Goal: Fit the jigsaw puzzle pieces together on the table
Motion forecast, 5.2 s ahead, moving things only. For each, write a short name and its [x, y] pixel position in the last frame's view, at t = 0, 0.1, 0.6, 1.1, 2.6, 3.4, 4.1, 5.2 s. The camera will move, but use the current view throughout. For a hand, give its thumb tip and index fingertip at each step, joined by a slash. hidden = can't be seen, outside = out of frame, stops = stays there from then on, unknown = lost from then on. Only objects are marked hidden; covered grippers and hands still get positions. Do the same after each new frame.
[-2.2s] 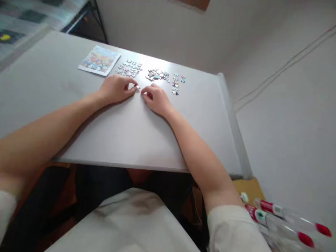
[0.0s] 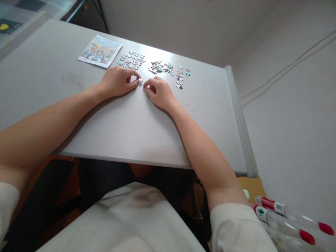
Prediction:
right hand: [146, 88]/[143, 89] [146, 88]/[143, 88] [146, 88]/[142, 88] [146, 88]/[143, 89] [146, 88]/[143, 89] [144, 87]/[143, 88] [145, 87]/[143, 88] [139, 87]/[143, 89]

